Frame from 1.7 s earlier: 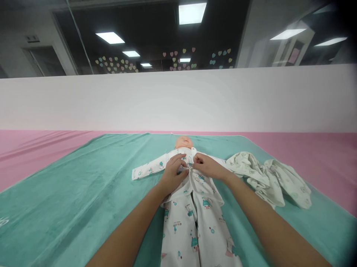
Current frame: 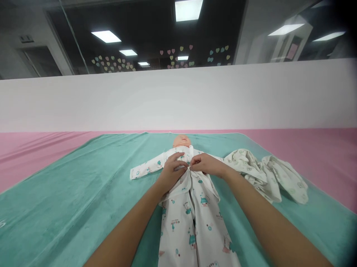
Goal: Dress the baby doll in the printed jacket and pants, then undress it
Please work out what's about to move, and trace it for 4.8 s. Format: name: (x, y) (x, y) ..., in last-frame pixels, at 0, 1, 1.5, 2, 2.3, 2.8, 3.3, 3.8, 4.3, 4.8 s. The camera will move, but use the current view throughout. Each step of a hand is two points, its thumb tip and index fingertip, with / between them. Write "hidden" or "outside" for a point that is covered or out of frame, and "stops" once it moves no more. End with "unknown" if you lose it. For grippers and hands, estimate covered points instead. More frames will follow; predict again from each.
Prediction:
printed white baby jacket: (187, 171) (187, 170) (187, 171) (187, 171) (187, 171) (183, 175) (177, 176) (157, 175) (154, 173) (152, 177)
left hand: (185, 167)/(189, 168) (185, 167)/(188, 168) (188, 168)/(188, 168) (185, 169)/(188, 170) (185, 168)/(187, 171) (181, 168)/(183, 165) (173, 162)/(174, 159) (148, 158)/(148, 156) (140, 161)/(142, 158) (136, 165)/(139, 163)
right hand: (192, 168)/(193, 171) (192, 167)/(191, 166) (191, 168)/(191, 168) (191, 169)/(193, 169) (192, 168)/(193, 168) (199, 159)/(200, 161) (207, 160)/(210, 164) (209, 160)/(211, 165) (211, 160)/(213, 165) (235, 168)/(239, 175)

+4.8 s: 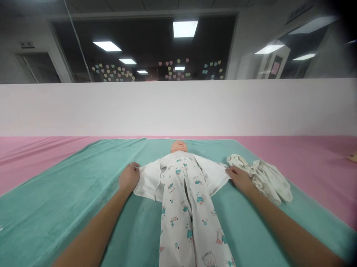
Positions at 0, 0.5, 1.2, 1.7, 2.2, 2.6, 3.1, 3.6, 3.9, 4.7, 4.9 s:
baby doll with white cloth body: (181, 165) (181, 165) (181, 165) (181, 165) (181, 165) (181, 163) (186, 167) (198, 165) (200, 165) (187, 164) (184, 165)
printed white baby jacket: (152, 180) (152, 179) (151, 179) (152, 180) (157, 182) (154, 185) (158, 186) (169, 182) (171, 182) (158, 187) (157, 186)
left hand: (136, 170)/(139, 168) (137, 170)/(140, 170) (134, 172)/(138, 173) (137, 169)/(139, 166) (153, 168)/(153, 163) (154, 168)/(153, 165) (156, 173)/(152, 163) (156, 175)/(154, 167) (156, 176)/(154, 169) (148, 166)/(151, 169) (149, 166)/(152, 170)
right hand: (227, 171)/(231, 177) (236, 169)/(239, 174) (238, 172)/(241, 177) (232, 174)/(235, 178) (182, 163)/(181, 157) (161, 169)/(160, 164) (165, 165)/(165, 161) (178, 156)/(177, 153) (181, 154)/(178, 152) (158, 172)/(155, 168) (167, 167)/(166, 162)

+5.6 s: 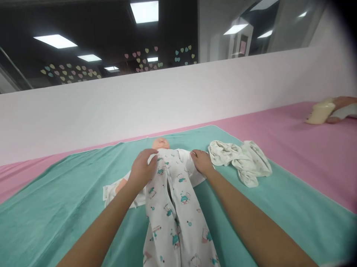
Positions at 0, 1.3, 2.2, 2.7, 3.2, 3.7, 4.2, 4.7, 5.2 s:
baby doll with white cloth body: (168, 163) (152, 167) (139, 171) (158, 166) (159, 166) (152, 171) stops
printed white baby jacket: (193, 169) (185, 170) (178, 172) (191, 174) (188, 178) (183, 184) stops
printed white baby pants: (176, 212) (176, 212) (176, 212) (176, 212) (176, 212) (176, 212) (163, 218) stops
left hand: (155, 157)/(158, 154) (161, 160)/(164, 156) (157, 155)/(155, 153) (174, 159)/(176, 157) (162, 156)/(164, 154) (139, 177)/(141, 173) (142, 189)/(135, 186) (141, 189)/(132, 190) (141, 187)/(128, 191)

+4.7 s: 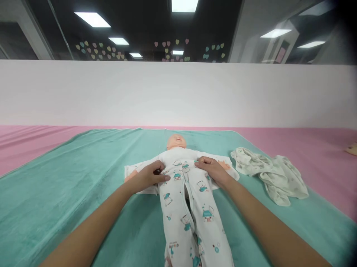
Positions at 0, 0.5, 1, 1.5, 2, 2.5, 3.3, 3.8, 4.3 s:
printed white baby pants: (191, 211) (191, 213) (191, 214) (193, 214) (192, 214) (193, 215) (193, 215) (194, 220) (193, 223)
left hand: (170, 177)/(159, 175) (171, 174)/(156, 175) (169, 171)/(159, 175) (167, 168)/(160, 174) (172, 181)/(161, 178) (170, 193)/(163, 185) (169, 188)/(169, 181) (167, 196)/(167, 186) (166, 204)/(168, 199)
right hand: (196, 163)/(205, 168) (200, 170)/(209, 173) (200, 177)/(207, 174) (200, 170)/(210, 171) (200, 168)/(209, 169) (198, 167)/(208, 170) (197, 167)/(209, 171) (204, 186)/(197, 175) (203, 192)/(206, 194)

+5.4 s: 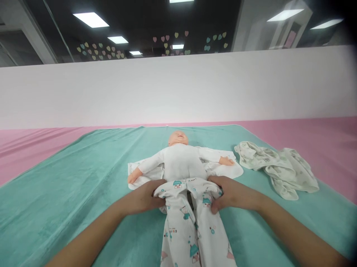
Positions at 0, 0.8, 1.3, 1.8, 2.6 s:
printed white baby pants: (194, 221) (193, 218) (193, 221) (194, 227) (198, 246)
left hand: (167, 202)/(172, 195) (174, 201)/(173, 189) (172, 200)/(173, 194) (174, 221)/(176, 207) (173, 233)/(167, 241)
right hand: (213, 212)/(207, 195) (205, 199)/(201, 185) (204, 196)/(203, 192) (215, 217)/(209, 199) (219, 235)/(221, 226)

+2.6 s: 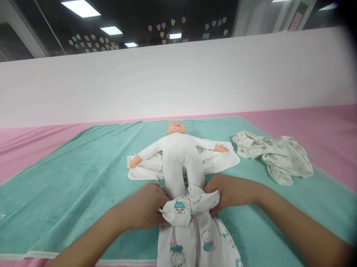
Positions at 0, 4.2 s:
baby doll with white cloth body: (180, 154) (157, 143)
printed white baby pants: (193, 228) (138, 213)
left hand: (170, 217)/(163, 224) (131, 155)/(141, 142)
right hand: (213, 217)/(215, 210) (156, 142)/(166, 132)

